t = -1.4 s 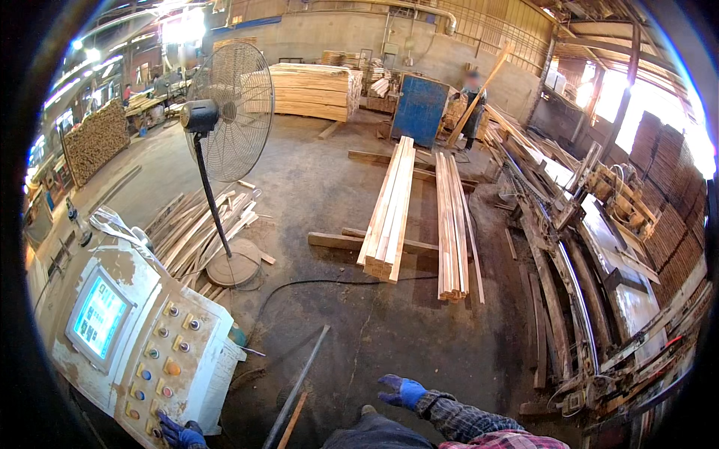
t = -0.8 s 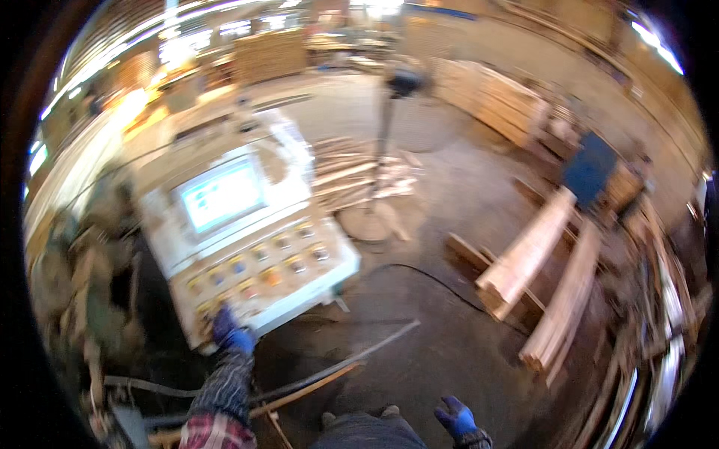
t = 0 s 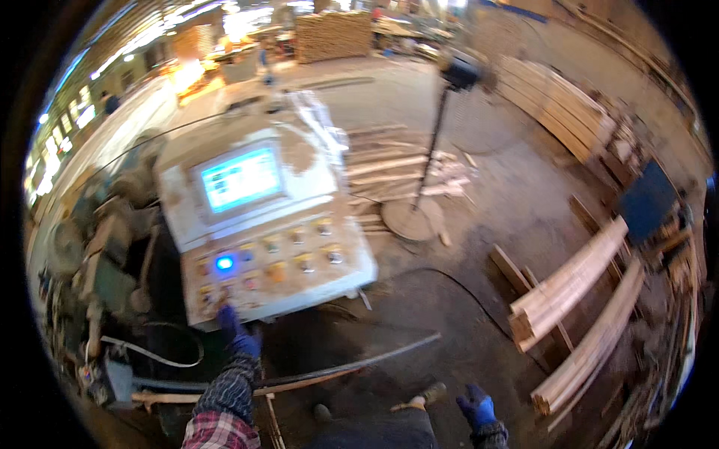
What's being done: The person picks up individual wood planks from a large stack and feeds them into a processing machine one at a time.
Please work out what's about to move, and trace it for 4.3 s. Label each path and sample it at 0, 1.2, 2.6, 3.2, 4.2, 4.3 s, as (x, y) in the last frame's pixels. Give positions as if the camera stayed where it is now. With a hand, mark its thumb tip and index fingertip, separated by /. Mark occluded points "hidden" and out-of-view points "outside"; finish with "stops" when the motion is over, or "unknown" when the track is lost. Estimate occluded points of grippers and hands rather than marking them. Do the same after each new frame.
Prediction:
left hand: (252, 324)/(231, 306) (398, 267)/(395, 271) (466, 145)/(460, 149) (472, 142)/(471, 147) (416, 106)/(418, 111) (416, 107)/(418, 111)
right hand: (457, 399)/(468, 386) (548, 210)/(548, 209) (509, 109)/(507, 111) (453, 76)/(447, 73) (364, 60)/(359, 60) (360, 60)/(356, 60)

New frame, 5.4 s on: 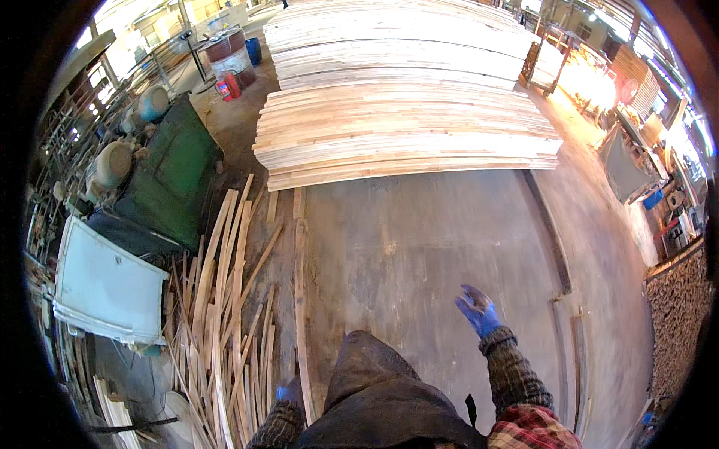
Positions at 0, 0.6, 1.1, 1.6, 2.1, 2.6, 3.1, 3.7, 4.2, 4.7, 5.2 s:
bundle of long wood planks: hidden (413, 170) (413, 170) (413, 170) (370, 183) (389, 202) (384, 207) (387, 199) (401, 176) (409, 161) (400, 138)
left hand: (293, 372)/(298, 372) (275, 248)/(273, 245) (323, 181)/(320, 184) (359, 177)/(355, 172) (354, 182)/(354, 172) (365, 196)/(368, 184) (365, 200)/(368, 191) (366, 191)/(365, 188) (368, 171)/(365, 176) (358, 163)/(359, 156) (298, 152)/(304, 140)
right hand: (461, 300)/(466, 287) (425, 196)/(432, 201) (431, 156)/(431, 165) (411, 182)/(403, 190) (402, 182)/(393, 183) (407, 206)/(400, 207) (408, 210)/(401, 211) (409, 200)/(399, 202) (409, 181)/(397, 181) (444, 163)/(431, 168) (397, 155)/(388, 153)

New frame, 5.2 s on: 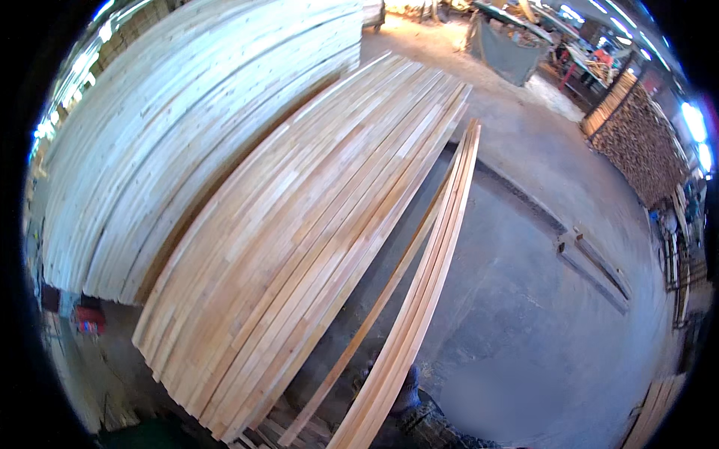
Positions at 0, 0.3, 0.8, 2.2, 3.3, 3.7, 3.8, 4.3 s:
bundle of long wood planks: (402, 348) (444, 345) (613, 355) outside hidden hidden hidden hidden
left hand: outside outside/(289, 429) (422, 416)/(438, 379) (644, 357)/(642, 360) (641, 420)/(639, 420) (639, 432)/(638, 431) (637, 438)/(636, 437) unknown
right hand: (417, 364)/(384, 356) (455, 378)/(417, 361) (641, 379)/(634, 347) unknown

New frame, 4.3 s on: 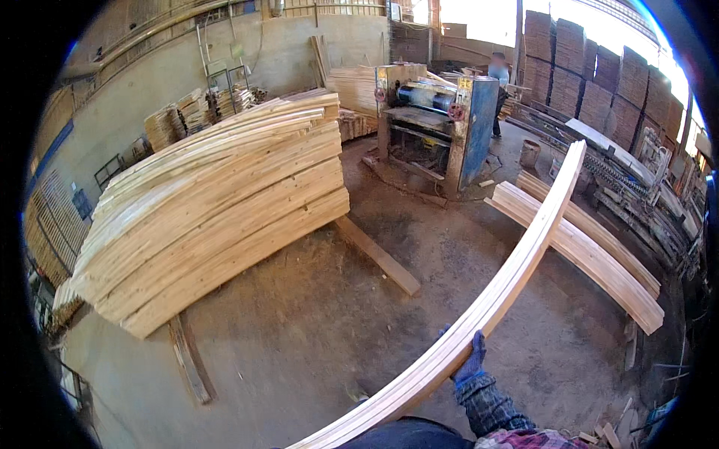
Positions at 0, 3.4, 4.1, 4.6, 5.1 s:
bundle of long wood planks: (455, 348) (358, 91) (365, 91) (383, 83) (413, 78)
left hand: outside (337, 115)/(343, 105) (342, 73)/(327, 80) (364, 68)/(358, 73) (398, 91)/(387, 83)
right hand: (483, 331)/(453, 325) (392, 79)/(377, 78) (409, 80)/(398, 81) (416, 85)/(405, 83) (412, 79)/(405, 80)

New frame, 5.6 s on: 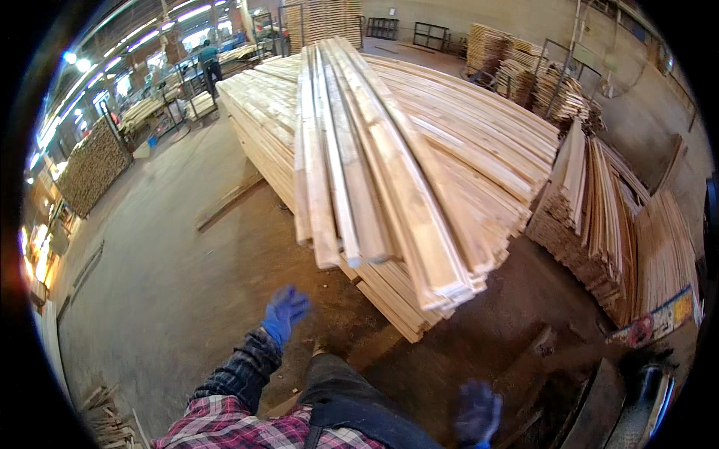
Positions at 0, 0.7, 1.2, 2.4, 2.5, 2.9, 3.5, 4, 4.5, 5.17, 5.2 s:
bundle of long wood planks: (318, 157) (273, 121) (267, 135) (283, 136) (285, 135) (278, 122) (267, 135) (259, 147) (234, 140) (255, 142) (254, 143)
left hand: (297, 288)/(301, 287) (304, 186)/(320, 189) (282, 182)/(302, 193) (295, 159)/(305, 165) (300, 158)/(307, 164) (296, 162)/(304, 165) (281, 174)/(301, 184) (278, 191)/(293, 198) (262, 202)/(272, 205) (280, 188)/(293, 193) (280, 188)/(294, 193)
right hand: (498, 397)/(481, 382) (342, 278)/(328, 266) (301, 250)/(334, 253) (310, 274)/(326, 275) (320, 268)/(317, 272) (320, 241)/(329, 238) (291, 248)/(317, 233) (320, 282)/(333, 275) (288, 239)/(297, 233) (325, 242)/(326, 244) (332, 239)/(331, 242)

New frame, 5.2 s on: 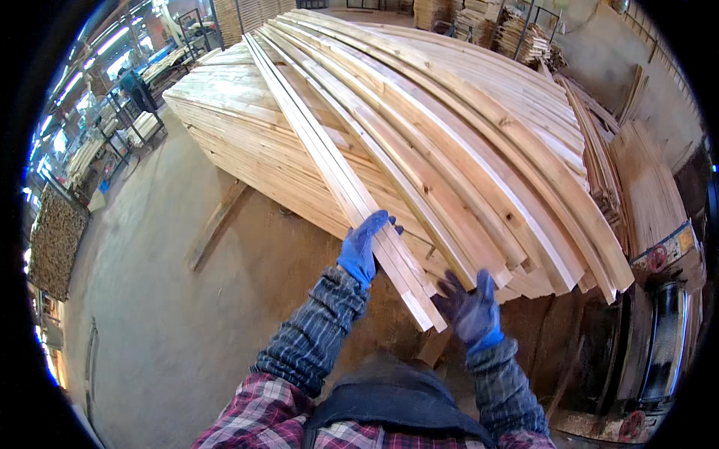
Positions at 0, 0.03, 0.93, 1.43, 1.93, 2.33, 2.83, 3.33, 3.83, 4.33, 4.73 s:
bundle of long wood planks: (326, 157) (325, 160) (332, 172) (312, 142) (339, 183) (356, 202) (461, 320) (544, 354) (557, 349) (562, 339) (546, 335)
left hand: (378, 216)/(385, 214) (377, 215)/(384, 214) (381, 220)/(384, 216) (345, 213)/(394, 208) (439, 368)/(451, 356) (329, 195)/(358, 155) (329, 211)/(356, 181) (420, 335)/(437, 291) (539, 366)/(550, 333) (458, 337)/(476, 298) (523, 350)/(535, 317)
right hand: (480, 271)/(460, 268) (485, 265)/(464, 264) (437, 285)/(430, 275) (431, 304)/(448, 261) (351, 247)/(375, 192) (481, 413)/(498, 374) (535, 419)/(548, 389) (590, 375)/(604, 344) (556, 355)/(560, 330) (598, 351)/(606, 331) (549, 340)/(552, 321)

